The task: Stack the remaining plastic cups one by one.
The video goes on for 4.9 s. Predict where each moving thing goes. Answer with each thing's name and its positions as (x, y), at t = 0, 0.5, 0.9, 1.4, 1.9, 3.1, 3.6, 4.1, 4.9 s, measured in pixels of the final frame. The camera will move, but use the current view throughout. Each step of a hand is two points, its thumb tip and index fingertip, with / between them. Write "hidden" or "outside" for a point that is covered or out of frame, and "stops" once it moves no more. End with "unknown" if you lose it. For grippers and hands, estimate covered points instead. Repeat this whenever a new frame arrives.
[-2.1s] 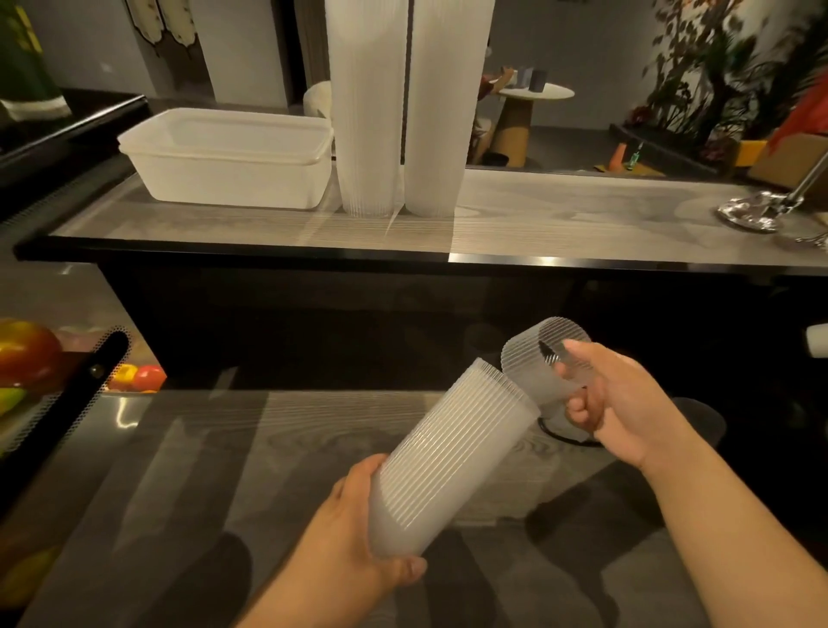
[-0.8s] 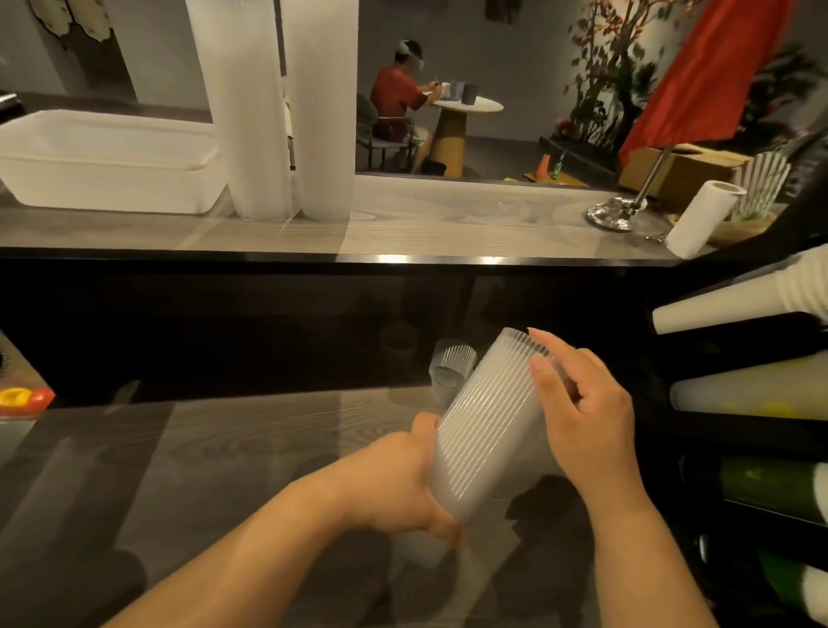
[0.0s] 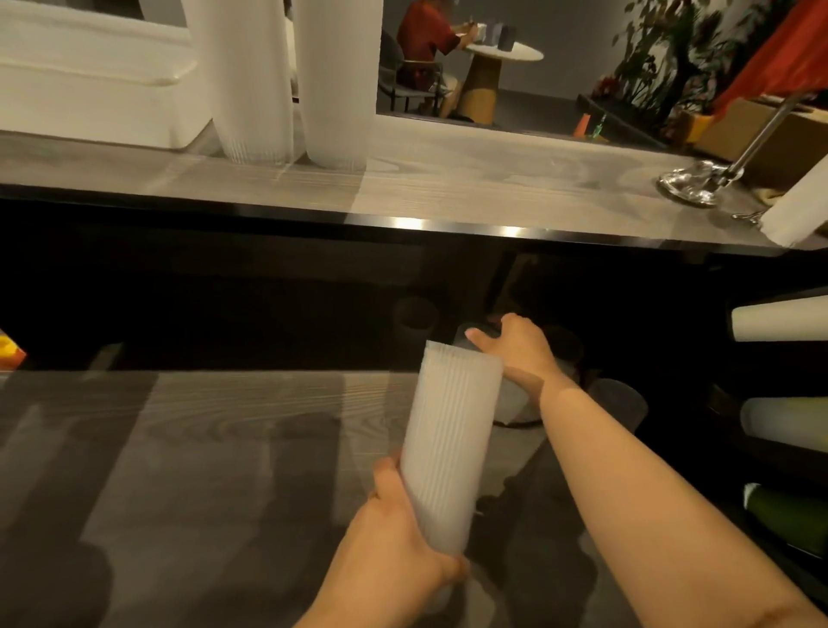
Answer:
tall stack of ribbed plastic cups: (449, 443) (435, 446) (437, 431) (418, 406) (415, 395) (468, 457) (431, 423) (433, 438) (533, 459)
clear ribbed plastic cup: (476, 342) (492, 295) (461, 330) hidden hidden hidden hidden hidden hidden
clear ribbed plastic cup: hidden (540, 379) (537, 375) (534, 371) (531, 367) (505, 377) hidden hidden hidden
clear ribbed plastic cup: (512, 401) (512, 401) (512, 401) (512, 401) (512, 401) (512, 401) (512, 401) (545, 385) (636, 341)
left hand: (473, 556)/(404, 444) (446, 558)/(380, 444) (440, 546)/(386, 431) (432, 514)/(373, 410) (422, 504)/(370, 404) (449, 600)/(414, 468) (431, 549)/(378, 436) (430, 560)/(376, 448) (502, 603)/(471, 457)
right hand: (468, 329)/(493, 326) (515, 291)/(506, 305) (479, 326)/(462, 297) (504, 370)/(511, 332) (515, 376)/(533, 350) (497, 356)/(486, 322) (469, 398)/(479, 376) (471, 405)/(474, 388) (612, 326)/(582, 318)

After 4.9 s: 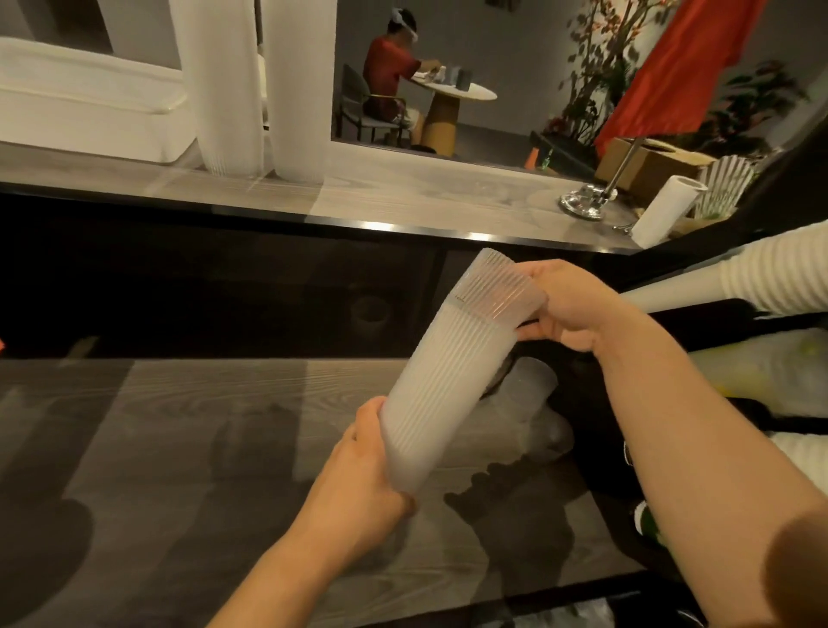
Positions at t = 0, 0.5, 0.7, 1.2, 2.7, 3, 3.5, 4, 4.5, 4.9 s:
tall stack of ribbed plastic cups: (444, 391) (495, 419) (489, 409) (464, 377) (464, 385) (448, 383) (433, 362) (443, 367) (443, 363) (451, 377)
clear ribbed plastic cup: (498, 293) (552, 333) (527, 345) hidden hidden hidden hidden hidden hidden hidden
clear ribbed plastic cup: (546, 436) (546, 436) (546, 436) (549, 433) (508, 321) hidden hidden hidden hidden hidden
clear ribbed plastic cup: (525, 387) (525, 387) (525, 387) (525, 387) (525, 387) (525, 387) (528, 379) (528, 381) (535, 368) (583, 292)
left hand: (421, 497)/(397, 391) (468, 538)/(453, 425) (471, 527)/(451, 412) (448, 478)/(420, 380) (446, 491)/(422, 388) (431, 486)/(407, 391) (427, 457)/(387, 369) (435, 462)/(396, 370) (436, 460)/(394, 366) (427, 466)/(403, 372)
right hand: (496, 292)/(474, 286) (542, 334)/(517, 326) (511, 326)/(495, 325) (525, 454)/(537, 444) (538, 300)/(502, 280) (559, 329)/(551, 320) (524, 379)/(546, 364) (550, 377)/(563, 348) (560, 360)/(558, 352) (594, 296)/(594, 273)

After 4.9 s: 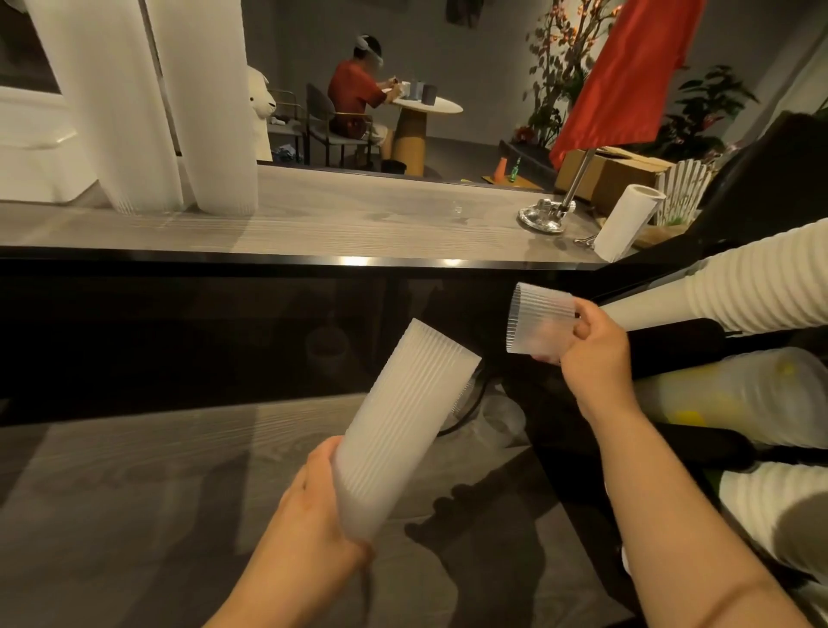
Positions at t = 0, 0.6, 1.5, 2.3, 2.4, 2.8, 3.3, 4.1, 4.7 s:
tall stack of ribbed plastic cups: (401, 427) (398, 431) (369, 403) (363, 390) (362, 393) (367, 402) (377, 398) (333, 366) (336, 379)
clear ribbed plastic cup: (541, 321) (472, 313) (394, 320) hidden hidden hidden hidden hidden hidden
clear ribbed plastic cup: (498, 421) (498, 421) (498, 421) (495, 410) (500, 401) (491, 295) (425, 291) hidden hidden
clear ribbed plastic cup: (452, 390) (452, 390) (452, 390) (452, 390) (452, 390) (452, 390) (452, 390) (448, 388) (471, 375)
left hand: (376, 538)/(345, 427) (360, 547)/(339, 430) (345, 525)/(314, 408) (340, 506)/(299, 395) (340, 507)/(299, 394) (340, 519)/(306, 404) (345, 529)/(318, 410) (318, 498)/(269, 387) (311, 507)/(271, 398)
right hand: (555, 322)/(553, 298) (482, 310)/(481, 310) (438, 314)/(412, 289) (493, 428)/(493, 428) (494, 414)/(503, 417) (516, 272)/(504, 297) (445, 274)/(428, 257) (455, 391)/(447, 390) (483, 374)/(482, 382)

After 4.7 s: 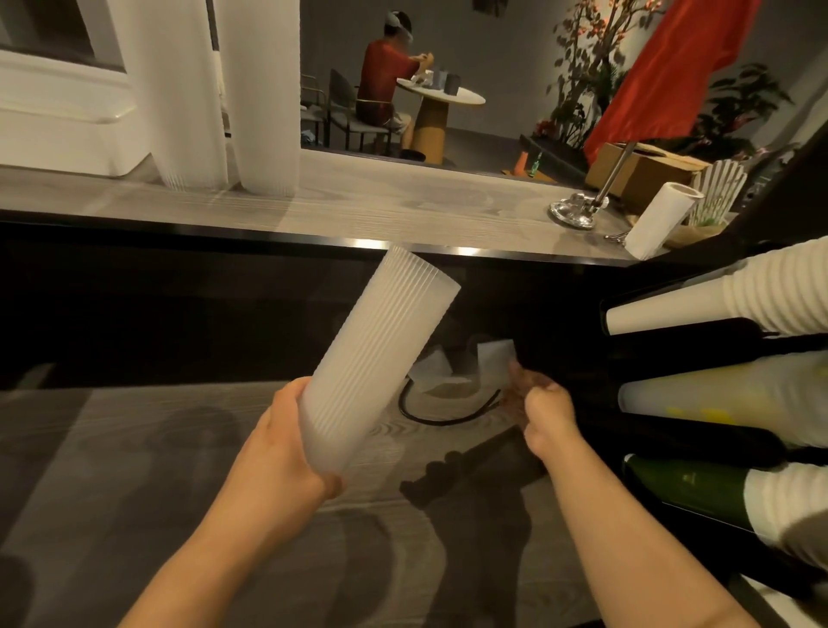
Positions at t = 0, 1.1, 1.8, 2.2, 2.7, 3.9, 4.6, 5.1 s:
tall stack of ribbed plastic cups: (374, 359) (366, 387) (298, 360) (302, 360) (359, 376) (358, 376) (311, 315) (325, 342)
clear ribbed plastic cup: (497, 364) (409, 281) hidden hidden hidden hidden hidden hidden
clear ribbed plastic cup: (431, 370) (431, 370) (431, 370) (369, 397) (418, 254) (395, 293) hidden hidden
left hand: (347, 478)/(312, 373) (329, 507)/(304, 399) (291, 480)/(245, 389) (291, 481)/(246, 386) (320, 504)/(302, 390) (319, 503)/(302, 390) (315, 444)/(254, 353) (317, 467)/(267, 374)
right hand: (509, 364)/(507, 372) (430, 258)/(419, 250) (324, 515)/(314, 430) (371, 409)/(396, 385) (428, 237)/(438, 219) (447, 241)/(396, 235) (448, 370)/(469, 348) (461, 371)/(467, 372)

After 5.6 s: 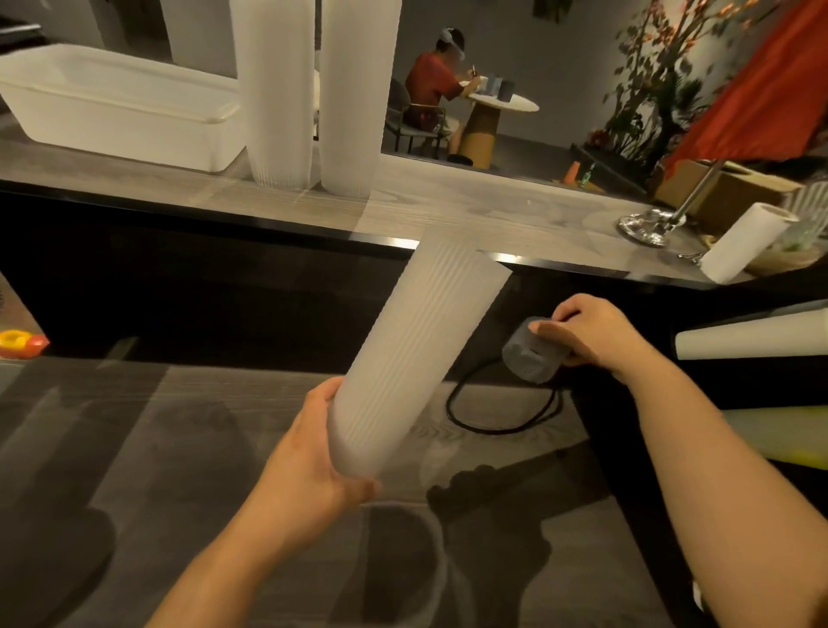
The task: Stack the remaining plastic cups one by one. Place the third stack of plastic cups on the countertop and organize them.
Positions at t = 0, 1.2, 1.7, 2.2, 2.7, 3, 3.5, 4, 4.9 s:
tall stack of ribbed plastic cups: (410, 356) (371, 351) (324, 340) (298, 298) (305, 297) (322, 302) (361, 293) (326, 263) (266, 184)
clear ribbed plastic cup: (536, 351) (393, 166) hidden hidden hidden hidden hidden hidden hidden
clear ribbed plastic cup: hidden hidden hidden (409, 334) (390, 344) (420, 341) (456, 18) outside outside
left hand: (387, 486)/(354, 377) (334, 528)/(289, 394) (308, 493)/(260, 377) (286, 436)/(227, 336) (284, 433)/(231, 331) (295, 452)/(246, 334) (320, 503)/(256, 349) (269, 546)/(167, 335) (253, 453)/(148, 253)
right hand: (532, 323)/(550, 324) (459, 164)/(457, 108) (423, 209)/(392, 190) (401, 354)/(414, 330) (385, 354)/(394, 359) (419, 311)/(419, 312) outside outside outside

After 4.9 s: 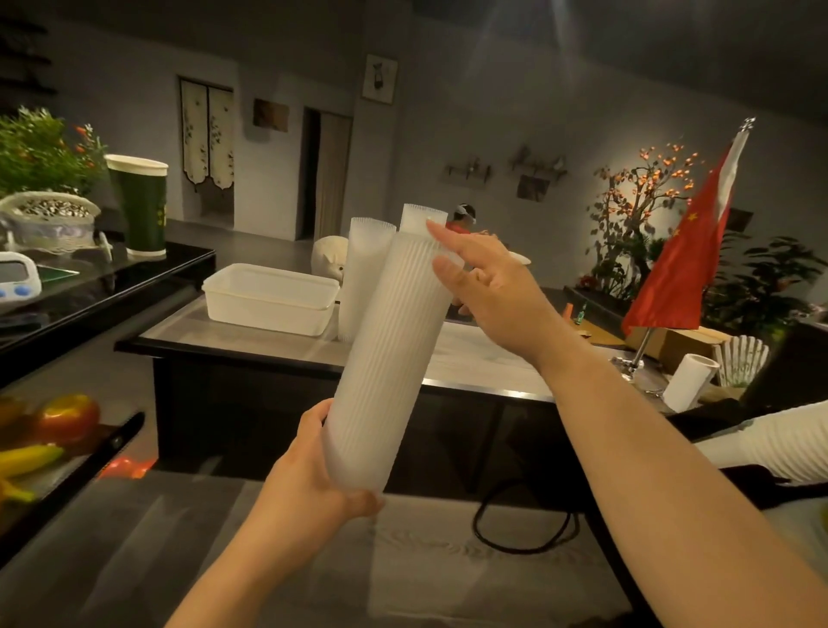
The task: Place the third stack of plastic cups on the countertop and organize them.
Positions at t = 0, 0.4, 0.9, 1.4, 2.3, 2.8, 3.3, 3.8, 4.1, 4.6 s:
tall stack of ribbed plastic cups: (388, 360) (413, 302) (487, 281) (462, 280) stops
short stack of ribbed plastic cups: (362, 274) (362, 274) (362, 274) (364, 275) (365, 281) (302, 204) (246, 240) (252, 234) stops
medium stack of ribbed plastic cups: (422, 220) (422, 220) (422, 220) (422, 220) (422, 220) (422, 220) (422, 220) (422, 220) (422, 220) (405, 249)
left hand: (388, 499)/(344, 395) (412, 414)/(358, 321) (398, 326)/(345, 271) (377, 309)/(337, 273) (380, 295)/(350, 266) (326, 219)/(285, 197) (267, 257)/(227, 238) (275, 241)/(200, 201) (386, 270)/(358, 226) (426, 289)/(399, 264)
right hand: (430, 258)/(433, 214) (387, 319)/(434, 255) (456, 283)/(514, 243) (435, 280)/(486, 255) (421, 332)/(474, 316) stops

